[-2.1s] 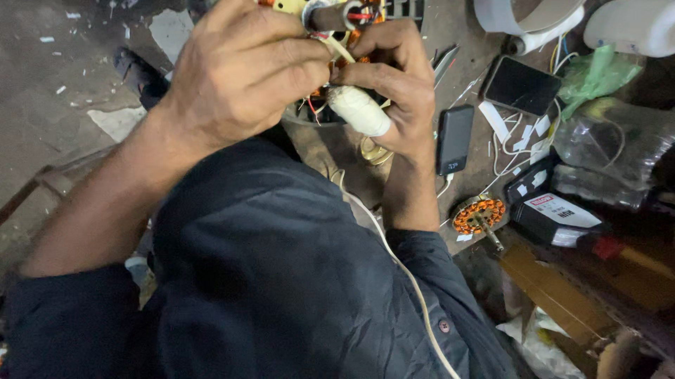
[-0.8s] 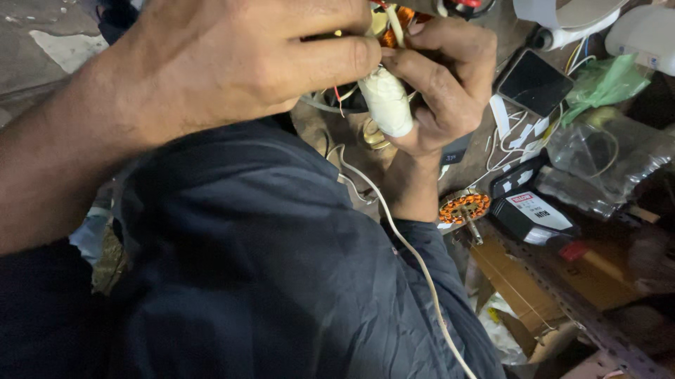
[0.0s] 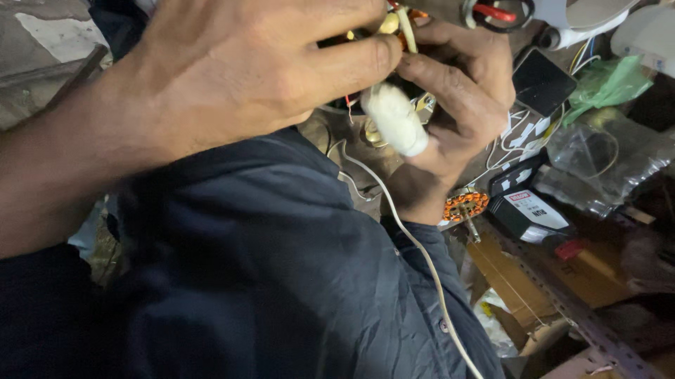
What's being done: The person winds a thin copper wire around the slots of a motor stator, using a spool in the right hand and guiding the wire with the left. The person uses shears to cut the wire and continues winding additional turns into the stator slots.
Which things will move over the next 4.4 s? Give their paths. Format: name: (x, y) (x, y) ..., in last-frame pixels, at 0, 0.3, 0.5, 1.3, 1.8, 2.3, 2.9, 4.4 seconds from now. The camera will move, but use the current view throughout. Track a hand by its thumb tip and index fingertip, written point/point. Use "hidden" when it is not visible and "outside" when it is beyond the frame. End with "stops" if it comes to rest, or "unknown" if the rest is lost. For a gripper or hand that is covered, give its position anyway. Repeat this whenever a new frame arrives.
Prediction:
copper-wound motor stator in round dark housing: (374, 32) (382, 37) (380, 39) (383, 33) (382, 28) (385, 37) (395, 37) (390, 42)
left hand: (349, 56)/(362, 50) (347, 59)/(360, 55) (351, 60)/(352, 58) (341, 55)/(355, 52) (332, 43)/(341, 41) (330, 57)/(330, 47) (328, 46)/(371, 32) (340, 40)/(371, 25)
right hand: (364, 102)/(401, 52) (372, 94)/(399, 49) (364, 90)/(397, 64) (341, 126)/(401, 76) (329, 125)/(382, 65) (319, 131)/(388, 61) (322, 101)/(388, 54) (360, 93)/(406, 28)

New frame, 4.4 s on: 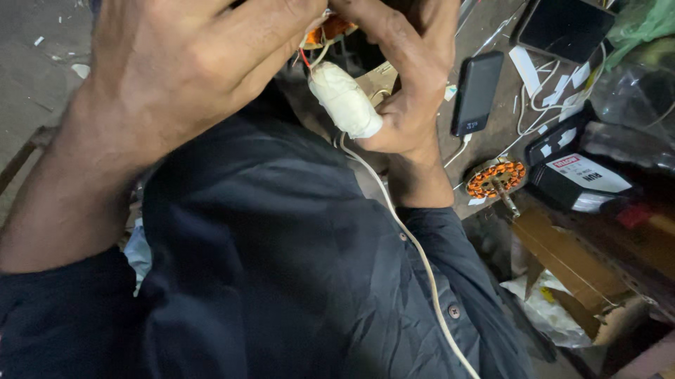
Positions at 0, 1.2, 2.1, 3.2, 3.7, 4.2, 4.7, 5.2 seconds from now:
copper-wound motor stator in round dark housing: (329, 21) (317, 8) outside (331, 17) (343, 17) (334, 32) (341, 32) (331, 28)
left hand: (276, 29)/(300, 8) (250, 45)/(278, 12) (286, 12)/(298, 9) (289, 13)/outside (286, 33)/(305, 21) (273, 21)/(298, 34) (284, 42)/(309, 41) (292, 64)/(293, 52)
right hand: (319, 77)/(346, 4) (293, 116)/(317, 70) (309, 90)/(337, 41) (297, 113)/(338, 19) (309, 136)/(334, 44) (308, 133)/(330, 50) (313, 77)/(339, 39) (323, 84)/(352, 52)

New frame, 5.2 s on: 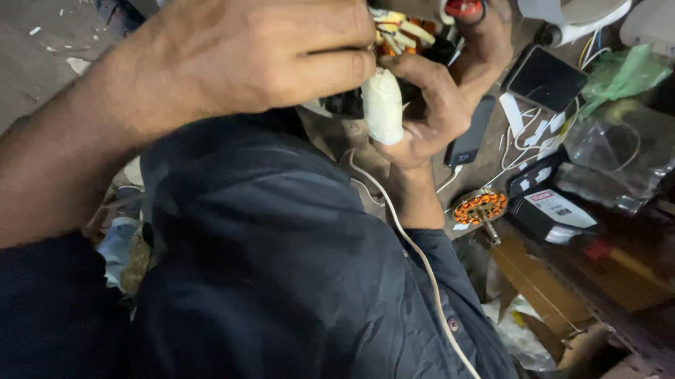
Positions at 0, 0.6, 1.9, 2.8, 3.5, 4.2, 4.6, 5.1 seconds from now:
copper-wound motor stator in round dark housing: (385, 37) (383, 32) (394, 22) (390, 27) (413, 7) (382, 14) (380, 5) (396, 6)
left hand: (346, 64)/(350, 53) (343, 42)/(346, 41) (334, 42)/(348, 38) (329, 38)/(358, 27) (362, 50)/(394, 34) (342, 20)/(374, 17) (341, 22)/(366, 21) (342, 44)/(362, 25)
right hand: (363, 89)/(393, 64) (349, 92)/(383, 56) (353, 85)/(393, 44) (354, 88)/(402, 43) (391, 72)/(432, 49) (369, 74)/(393, 43) (359, 83)/(390, 38) (370, 86)/(393, 49)

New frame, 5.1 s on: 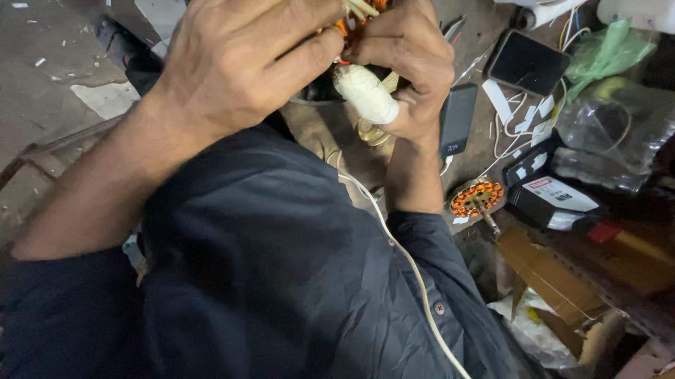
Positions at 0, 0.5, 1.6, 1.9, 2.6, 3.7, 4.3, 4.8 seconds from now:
copper-wound motor stator in round dark housing: (346, 19) (347, 41) (343, 37) (343, 36) (347, 36) (348, 26) outside outside
left hand: (305, 54)/(318, 36) (312, 60)/(314, 58) (309, 59)/(319, 54) (310, 59)/(323, 54) (313, 59)/(328, 48) (309, 49)/(329, 35) (289, 68)/outside (270, 74)/outside
right hand: (337, 89)/(352, 55) (340, 101)/(355, 69) (326, 95)/(350, 61) (333, 88)/(351, 60) (333, 79)/(351, 52) (339, 77)/(356, 49) (372, 67)/outside (319, 107)/outside

